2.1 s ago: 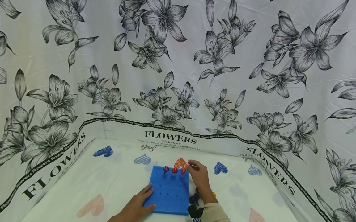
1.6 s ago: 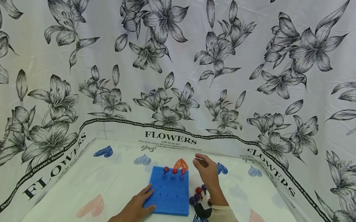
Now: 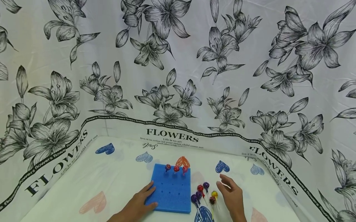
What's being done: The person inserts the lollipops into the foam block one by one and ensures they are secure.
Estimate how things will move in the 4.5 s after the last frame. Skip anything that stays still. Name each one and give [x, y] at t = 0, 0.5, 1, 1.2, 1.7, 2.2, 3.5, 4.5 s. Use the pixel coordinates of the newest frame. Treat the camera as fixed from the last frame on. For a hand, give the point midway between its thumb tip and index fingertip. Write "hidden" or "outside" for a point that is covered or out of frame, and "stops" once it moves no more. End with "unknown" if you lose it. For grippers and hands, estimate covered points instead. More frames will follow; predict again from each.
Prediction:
yellow and red lollipop: [214, 194] [214, 194] hidden hidden hidden [218, 192] [209, 169] [190, 165]
right hand: [215, 179] [212, 186] [210, 191] [209, 192] [210, 193] [215, 189] [206, 169] [185, 163]

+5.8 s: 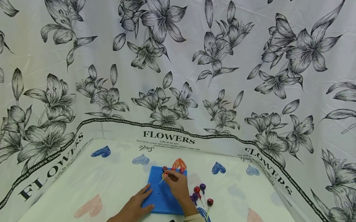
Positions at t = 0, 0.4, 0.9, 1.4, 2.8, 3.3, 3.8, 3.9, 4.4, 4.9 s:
right hand: [160, 174] [158, 177] [156, 178] [154, 180] [200, 161] [209, 173] [209, 184] [208, 185] [207, 193] [205, 198]

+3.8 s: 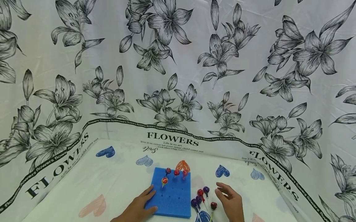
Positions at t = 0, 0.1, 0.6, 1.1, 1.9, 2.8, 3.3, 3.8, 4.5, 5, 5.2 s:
dark red lollipop: [214, 205] [214, 205] [214, 205] [214, 205] [218, 198] [216, 181] [210, 173] [199, 165] [186, 166] [181, 169] [180, 171]
right hand: [213, 187] [212, 188] [211, 196] [208, 201] [213, 195] [213, 178] [206, 171] [196, 165] [182, 165] [177, 168] [176, 170]

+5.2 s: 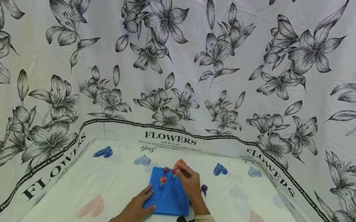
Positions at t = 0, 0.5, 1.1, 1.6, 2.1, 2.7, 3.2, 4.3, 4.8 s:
dark red lollipop: [177, 170] [175, 176] [174, 179] stops
right hand: [173, 169] [171, 173] [170, 176] [169, 177] [168, 179] [169, 177] [176, 169] [199, 164] [201, 170]

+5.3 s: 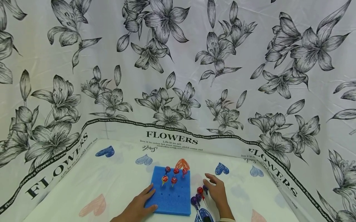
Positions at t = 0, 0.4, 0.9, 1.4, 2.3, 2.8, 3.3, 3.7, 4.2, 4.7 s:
purple lollipop: [205, 188] [205, 187] [206, 184] [206, 179] [202, 168] [197, 166] [191, 166] [189, 168] [187, 173] [185, 176]
right hand: [201, 178] [200, 183] [201, 182] [202, 176] [198, 166] [193, 164] [189, 165] [185, 166] [183, 171] [182, 174]

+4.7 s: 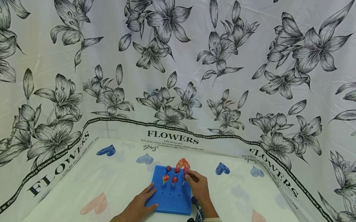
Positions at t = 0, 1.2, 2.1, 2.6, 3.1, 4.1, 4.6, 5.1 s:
bright red lollipop: [201, 190] [201, 190] [201, 190] [201, 190] [201, 190] [200, 190] [203, 185] [207, 175]
right hand: [183, 174] [180, 178] [186, 172] [199, 166] [203, 170] [197, 186] [199, 184] [203, 174]

